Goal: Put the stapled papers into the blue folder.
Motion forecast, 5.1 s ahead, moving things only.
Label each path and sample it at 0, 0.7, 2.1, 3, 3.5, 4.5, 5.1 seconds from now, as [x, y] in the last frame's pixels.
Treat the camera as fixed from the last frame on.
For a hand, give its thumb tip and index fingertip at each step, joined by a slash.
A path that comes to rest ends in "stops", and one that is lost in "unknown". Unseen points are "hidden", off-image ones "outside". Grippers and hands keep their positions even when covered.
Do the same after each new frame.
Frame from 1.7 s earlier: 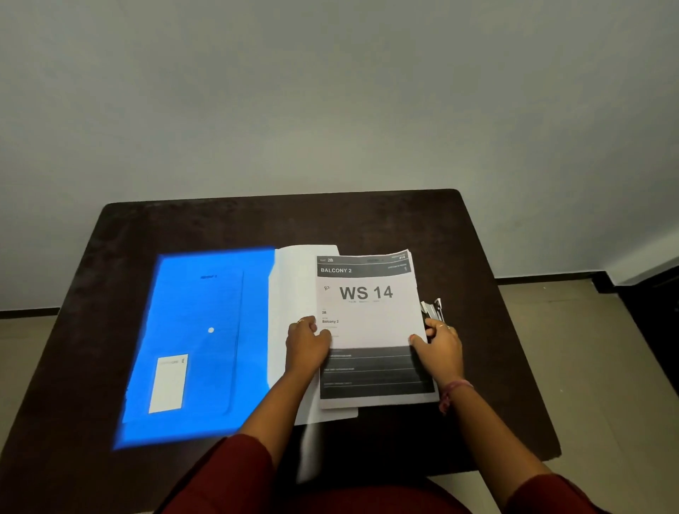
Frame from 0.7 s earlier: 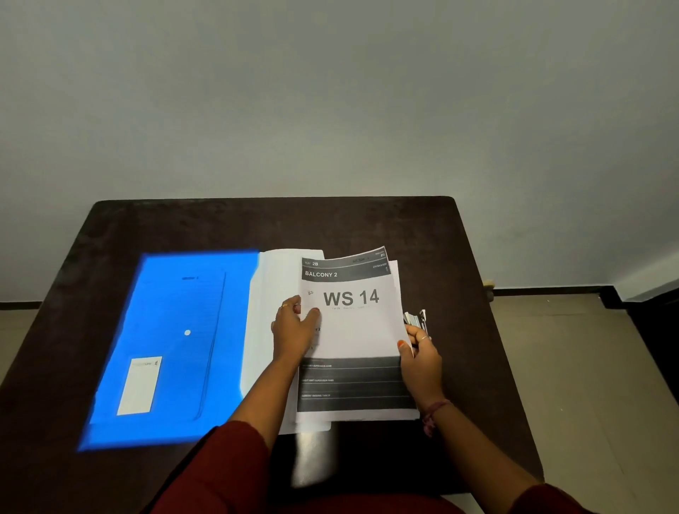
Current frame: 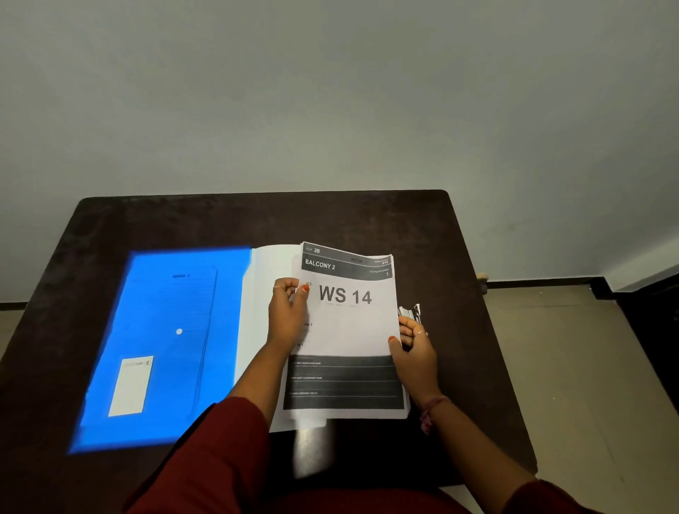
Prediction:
blue plastic folder with white flap: [178, 339] [178, 339] [176, 338] [170, 337] [169, 338] [168, 338] [164, 335]
stapled papers titled WS 14: [345, 326] [320, 310] [292, 352] [288, 341] [299, 352] [299, 339] [260, 316]
left hand: [306, 285]/[299, 283] [262, 268]/[248, 260] [226, 365]/[231, 334] [229, 378]/[215, 337] [229, 374]/[221, 339] [218, 373]/[213, 343] [219, 362]/[209, 330]
right hand: [391, 337]/[399, 321] [364, 329]/[371, 311] [338, 355]/[334, 334] [327, 327]/[323, 311] [344, 341]/[338, 338] [343, 326]/[339, 321] [289, 332]/[298, 313]

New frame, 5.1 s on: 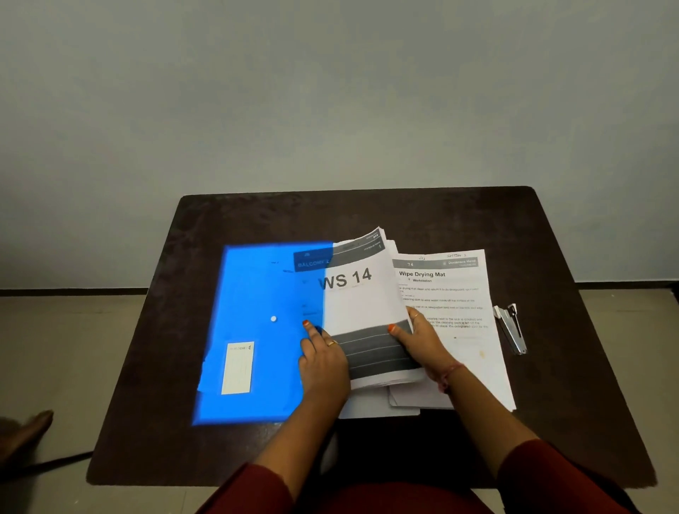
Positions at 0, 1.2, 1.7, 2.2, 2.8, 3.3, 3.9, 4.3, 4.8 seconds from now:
stapled papers titled WS 14: [359, 309] [290, 314] [272, 317] [267, 316] stops
left hand: [327, 352]/[315, 321] [347, 355]/[336, 322] [208, 323]/[218, 328] [205, 321]/[215, 316] [207, 317]/[217, 315] [204, 321]/[216, 317] [206, 324]/[215, 314] [206, 323]/[213, 313] [205, 328]/[203, 318]
right hand: [389, 327]/[394, 308] [344, 328]/[348, 314] [324, 329]/[325, 318] [314, 320]/[317, 297] [305, 297]/[302, 306] [306, 323]/[314, 307] [311, 326]/[321, 305] [310, 325]/[327, 300] [322, 338]/[330, 313]

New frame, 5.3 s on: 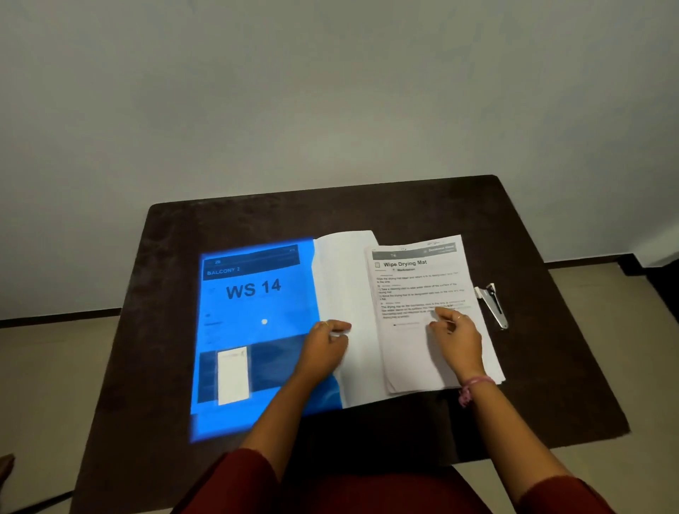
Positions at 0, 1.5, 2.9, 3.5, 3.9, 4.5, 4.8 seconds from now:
stapled papers titled Wipe Drying Mat: [428, 311] [441, 313] [401, 324] [405, 332] [371, 317] [350, 302] [350, 295]
left hand: [340, 338]/[349, 328] [407, 308]/[398, 303] [335, 347]/[269, 340] [317, 338]/[279, 329] [328, 352]/[288, 323] [324, 361]/[305, 328] [333, 375]/[307, 331]
right hand: [437, 326]/[436, 313] [491, 331]/[486, 323] [438, 333]/[436, 313] [441, 329]/[432, 308] [402, 308]/[391, 290] [380, 301]/[386, 273] [380, 301]/[384, 273]

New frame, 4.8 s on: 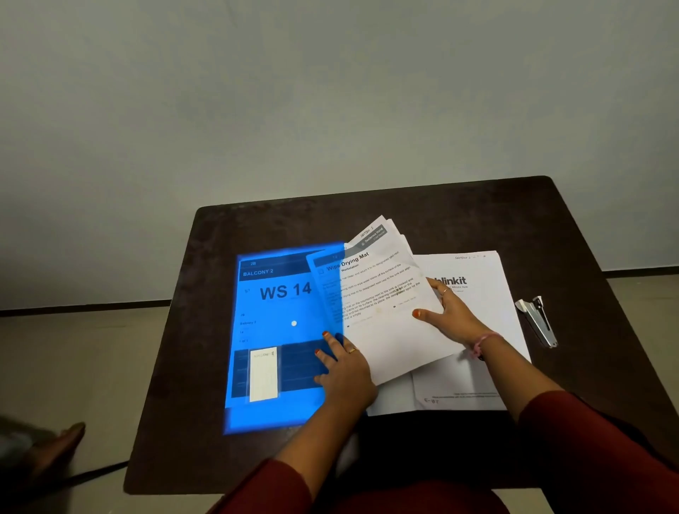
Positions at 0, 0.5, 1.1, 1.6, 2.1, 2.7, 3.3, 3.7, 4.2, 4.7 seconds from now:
stapled papers titled Wipe Drying Mat: [382, 302] [342, 321] [310, 330] [289, 329] [283, 328] stops
stapled papers with blinkit logo: [467, 326] [467, 326] [467, 326] [467, 326] [467, 326] [467, 326] [455, 326] [447, 328] [438, 317] [431, 317]
left hand: [362, 383]/[337, 337] [357, 378]/[335, 333] [354, 378]/[336, 333] [365, 380]/[339, 332] [363, 377]/[339, 331] [354, 379]/[349, 342] [415, 356]/[394, 341] [416, 349]/[412, 346] [406, 347]/[401, 335] [365, 341]/[324, 329]
right hand: [413, 311]/[418, 281] [360, 346]/[378, 301] [355, 337]/[363, 318] [335, 331]/[341, 321] [342, 330]/[342, 322] [396, 331]/[390, 321] [488, 350]/[523, 336] [483, 356]/[519, 333] [493, 342]/[498, 335] [494, 341]/[490, 327]

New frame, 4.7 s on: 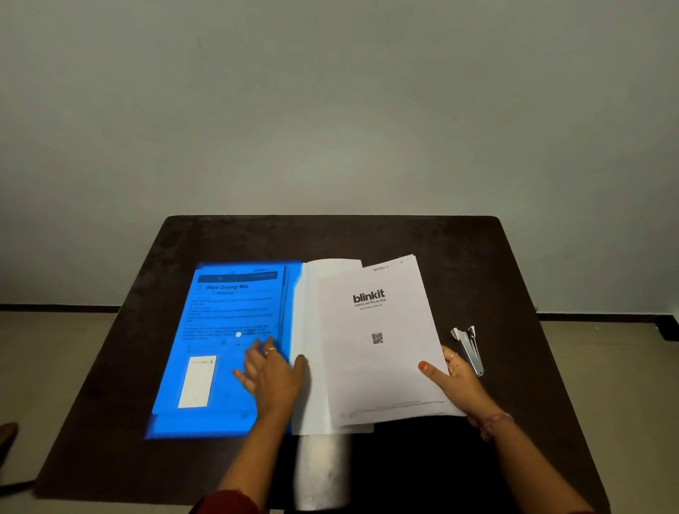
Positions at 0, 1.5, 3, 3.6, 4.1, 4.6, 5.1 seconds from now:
stapled papers with blinkit logo: [378, 340] [325, 348] [288, 322] [240, 332] [225, 335] [223, 336] [217, 333]
left hand: [300, 355]/[262, 341] [279, 385]/[281, 354] [272, 382]/[264, 350] [289, 421]/[273, 372] [285, 392]/[274, 344] [202, 355]/[188, 335] [166, 360]/[173, 351]
right hand: [422, 365]/[421, 351] [366, 339]/[364, 323] [321, 340]/[335, 318] [267, 348]/[289, 322] [283, 347]/[285, 338] [280, 345]/[278, 341] [282, 332]/[273, 350]

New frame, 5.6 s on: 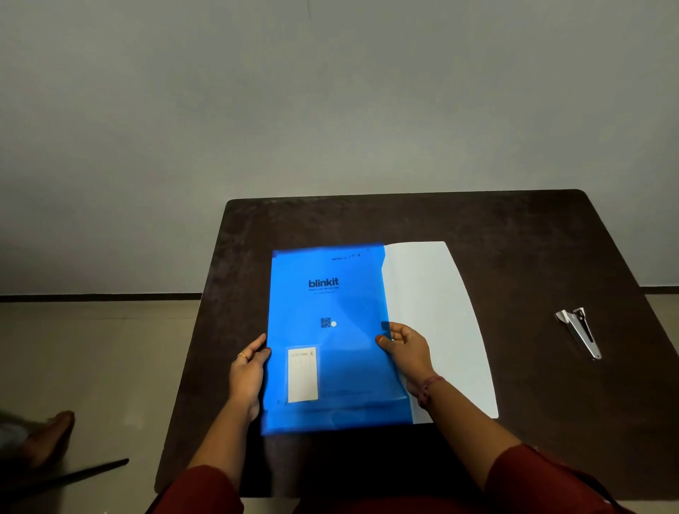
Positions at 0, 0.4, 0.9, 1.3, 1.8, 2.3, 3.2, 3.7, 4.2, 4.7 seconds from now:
blue plastic folder with white flap: [333, 331] [333, 330] [334, 331] [333, 330] [334, 330] [345, 333] [453, 324] [445, 322] [439, 320] [438, 320]
stapled papers with blinkit logo: [326, 325] [326, 324] [326, 324] [325, 324] [324, 323] [331, 323] [426, 315] [420, 316] stops
left hand: [268, 349]/[268, 337] [265, 350]/[269, 336] [270, 354]/[267, 338] [273, 355]/[269, 338] [274, 350]/[273, 341] [280, 348]/[277, 346] [409, 343]/[378, 314] [457, 375]/[428, 316] stops
right hand: [378, 337]/[381, 326] [380, 335]/[382, 324] [379, 344]/[380, 324] [416, 341]/[438, 317] [466, 322]/[479, 320] [461, 302]/[455, 303] [493, 309]/[489, 302] [461, 314]/[450, 314] [448, 317]/[437, 321] [443, 325]/[437, 316]

